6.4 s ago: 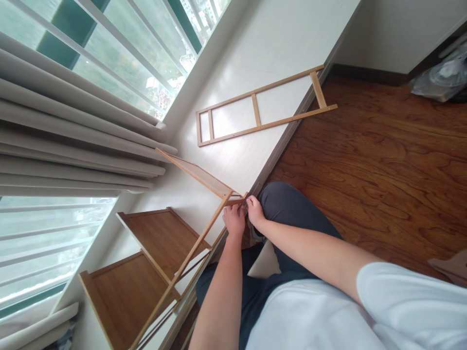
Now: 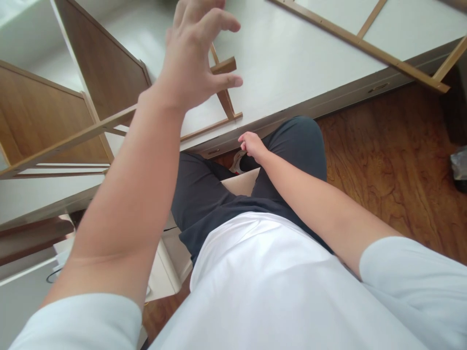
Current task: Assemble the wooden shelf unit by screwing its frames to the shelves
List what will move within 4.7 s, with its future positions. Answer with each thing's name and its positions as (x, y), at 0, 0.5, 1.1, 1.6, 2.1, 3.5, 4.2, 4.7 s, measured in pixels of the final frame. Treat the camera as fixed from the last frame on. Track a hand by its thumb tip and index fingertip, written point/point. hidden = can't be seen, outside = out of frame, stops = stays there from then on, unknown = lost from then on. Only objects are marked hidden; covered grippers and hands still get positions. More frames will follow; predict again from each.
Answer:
small metal hex key: hidden (236, 154) (232, 142) (229, 131) (235, 128) stops
small metal screw: hidden hidden hidden (227, 132) (229, 120) stops
left hand: (238, 96)/(232, 31) (238, 163)/(241, 167) (233, 148)/(234, 149) (231, 126)/(232, 131) (237, 121)/(235, 131) stops
right hand: (242, 138)/(239, 141) (239, 146)/(240, 145) (229, 151)/(231, 149) (226, 132)/(234, 128) (235, 136)/(240, 138) (234, 136)/(238, 144) stops

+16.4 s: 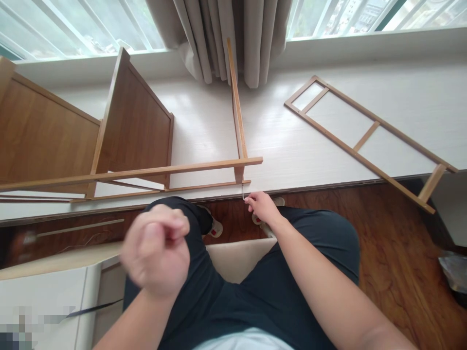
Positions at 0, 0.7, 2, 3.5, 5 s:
left hand: (153, 222)/(175, 228) (243, 194)/(243, 203) (243, 196)/(246, 201) (244, 196)/(245, 201) (249, 194)/(246, 199)

